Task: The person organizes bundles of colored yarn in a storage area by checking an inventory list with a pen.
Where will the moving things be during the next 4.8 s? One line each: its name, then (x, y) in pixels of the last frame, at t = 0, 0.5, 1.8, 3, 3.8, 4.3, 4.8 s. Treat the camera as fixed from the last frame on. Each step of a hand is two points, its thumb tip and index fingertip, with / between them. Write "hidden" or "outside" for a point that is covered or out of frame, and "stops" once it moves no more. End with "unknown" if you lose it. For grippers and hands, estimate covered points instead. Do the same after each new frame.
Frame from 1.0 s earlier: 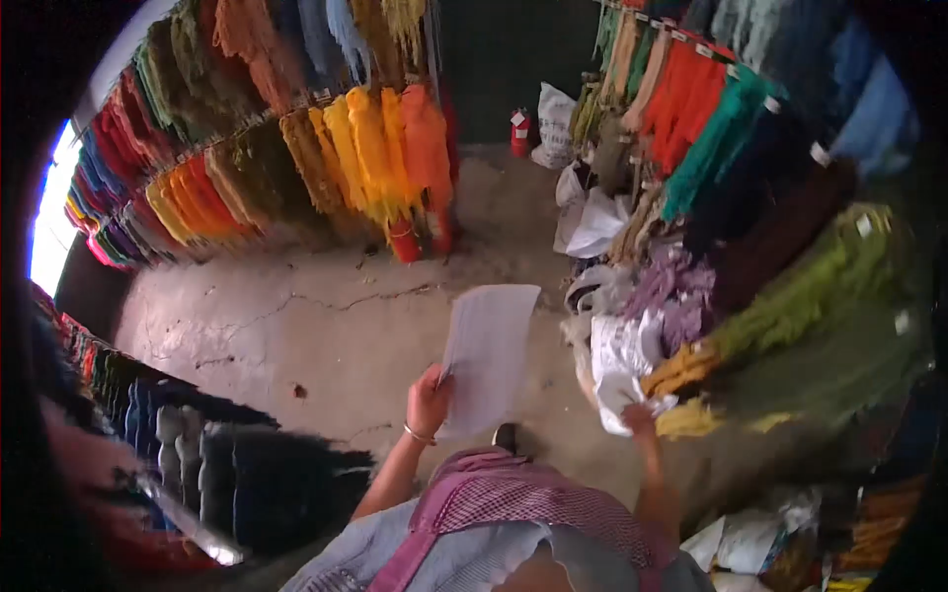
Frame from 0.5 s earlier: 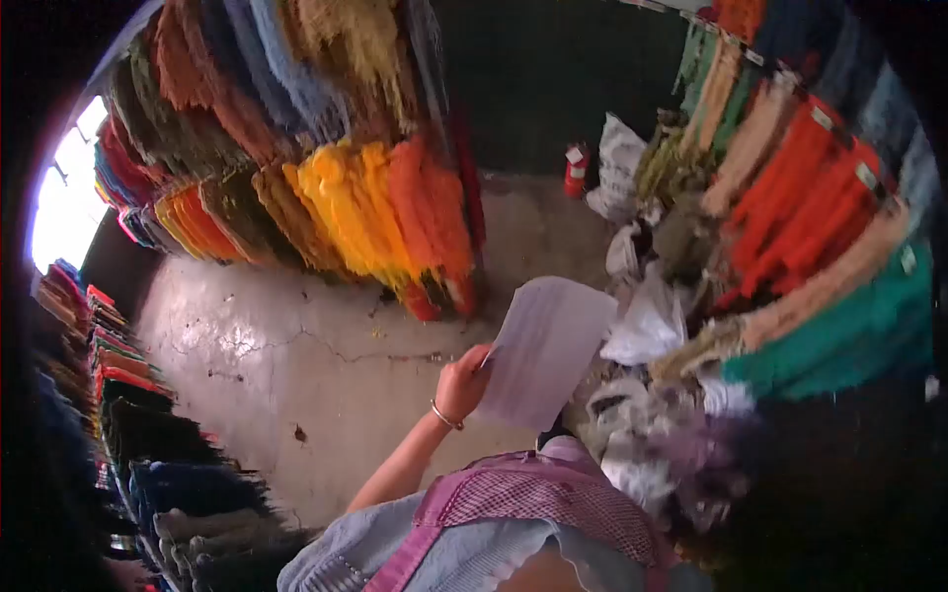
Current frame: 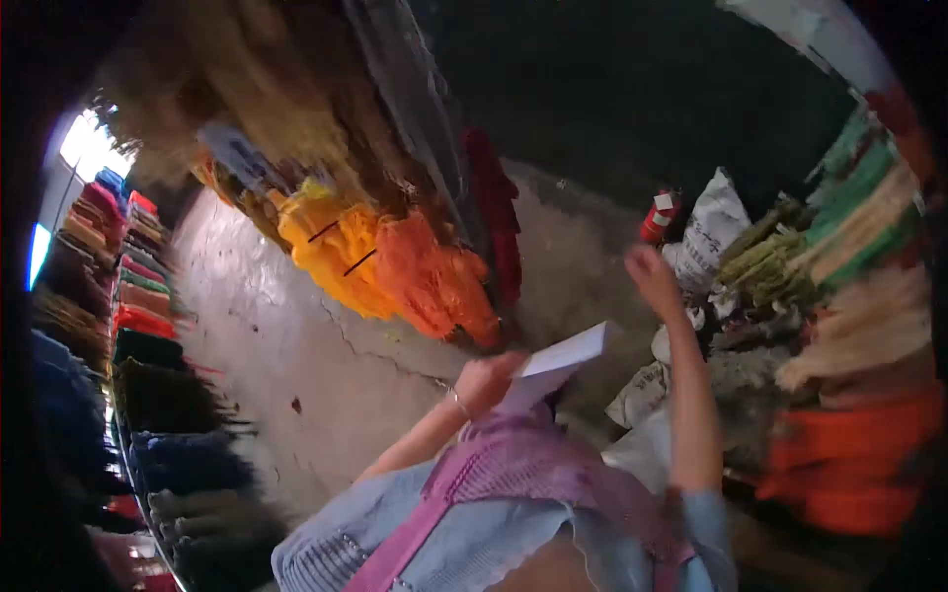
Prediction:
white paper inventory list: (554, 366) (593, 220) (515, 158) (534, 160) (538, 162) (538, 159) (586, 164)
crimson yarn bundle: hidden (426, 144) (428, 158) (462, 106) (445, 143) (464, 127) (468, 79)
left hand: (509, 372)/(523, 355) (559, 244)/(562, 227) (544, 166)/(532, 170) (573, 164)/(560, 166) (576, 167)/(563, 167) (581, 164)/(567, 166) (593, 151)/(584, 171)
right hand: (627, 263)/(627, 253) (481, 125)/(478, 121) (441, 162)/(427, 170) (459, 103)/(433, 114) (448, 150)/(436, 154) (457, 142)/(443, 144) (473, 86)/(461, 91)

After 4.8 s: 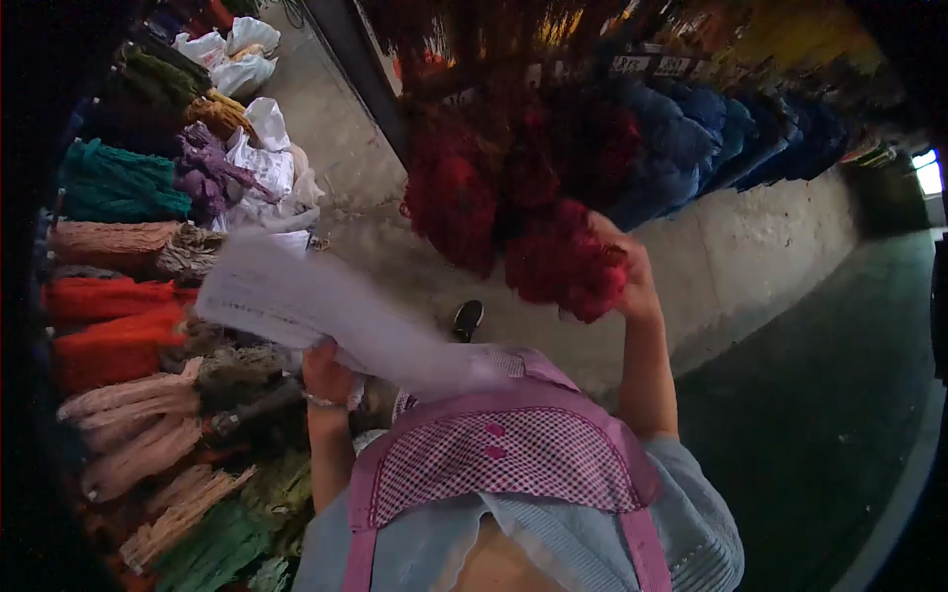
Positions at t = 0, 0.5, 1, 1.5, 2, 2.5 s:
white paper inventory list: (333, 314) (407, 304) (366, 257) (397, 226) (380, 231) (370, 247)
crimson yarn bundle: (566, 262) (546, 291) (556, 189) (526, 181) (539, 174) (539, 174)
dark maroon yarn bundle: (603, 148) (603, 148) (603, 148) (603, 148) (603, 148) (617, 170)
left hand: (338, 337)/(338, 310) (399, 320)/(401, 277) (337, 302)/(330, 277) (356, 282)/(347, 260) (344, 298)/(332, 269) (335, 315)/(328, 286)
right hand: (577, 286)/(568, 247) (546, 274)/(551, 216) (535, 159)/(562, 144) (534, 128)/(539, 117) (612, 162)/(649, 166) (648, 191)/(624, 179)

